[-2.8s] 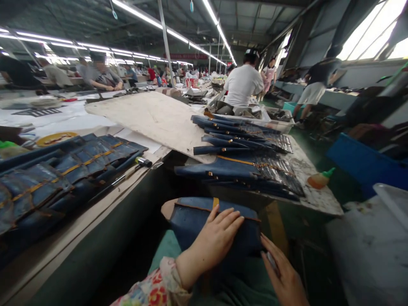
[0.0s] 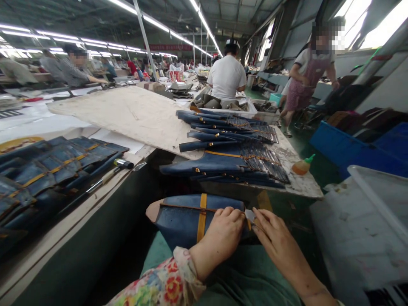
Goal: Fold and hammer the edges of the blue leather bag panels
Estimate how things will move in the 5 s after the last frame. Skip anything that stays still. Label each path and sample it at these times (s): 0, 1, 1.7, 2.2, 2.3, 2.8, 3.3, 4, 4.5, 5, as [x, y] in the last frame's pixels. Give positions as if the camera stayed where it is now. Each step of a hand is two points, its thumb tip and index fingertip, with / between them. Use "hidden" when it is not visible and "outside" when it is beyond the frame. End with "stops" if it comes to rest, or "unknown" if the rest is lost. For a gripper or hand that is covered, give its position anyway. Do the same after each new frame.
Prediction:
blue leather bag panel with yellow strips: [199, 224] [200, 228] [198, 232] [211, 201] [212, 201] [199, 216] [197, 235] [197, 235] [195, 237] [199, 236]
small hammer with metal shaft and black head: [107, 176] [107, 176] [107, 176] [107, 176] [107, 176] [107, 176] [107, 176] [107, 176] [107, 176] [112, 186]
small flat metal folding tool: [251, 217] [213, 213] [208, 217] [206, 213] [206, 212] [205, 208] [202, 209] [169, 211] [173, 212] [210, 218]
left hand: [242, 228]/[245, 223] [203, 225]/[211, 213] [193, 236]/[201, 218] unknown
right hand: [256, 228]/[252, 211] [220, 222]/[211, 212] [214, 220]/[205, 214] [211, 219]/[206, 210] [210, 219]/[206, 209] [210, 214]/[204, 211] [211, 215]/[201, 210] [175, 215]/[167, 212] [180, 214]/[172, 214] [218, 226]/[210, 219]

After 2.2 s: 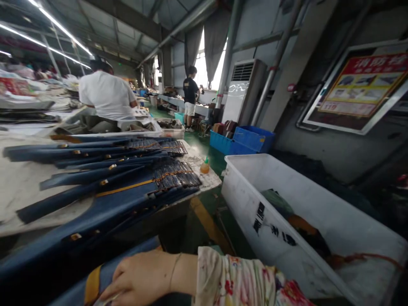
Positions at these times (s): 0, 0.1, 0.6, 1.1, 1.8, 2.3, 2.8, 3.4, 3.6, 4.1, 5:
blue leather bag panel with yellow strips: [105, 279] [107, 277] outside outside outside outside outside outside outside outside outside
small flat metal folding tool: outside outside [92, 304] outside outside outside outside [128, 303] [129, 302] [128, 305] outside
right hand: outside/[99, 301] outside/[98, 300] [104, 305]/outside outside outside outside outside outside/[131, 298] outside/[130, 299] outside/[130, 301] outside/[135, 301]

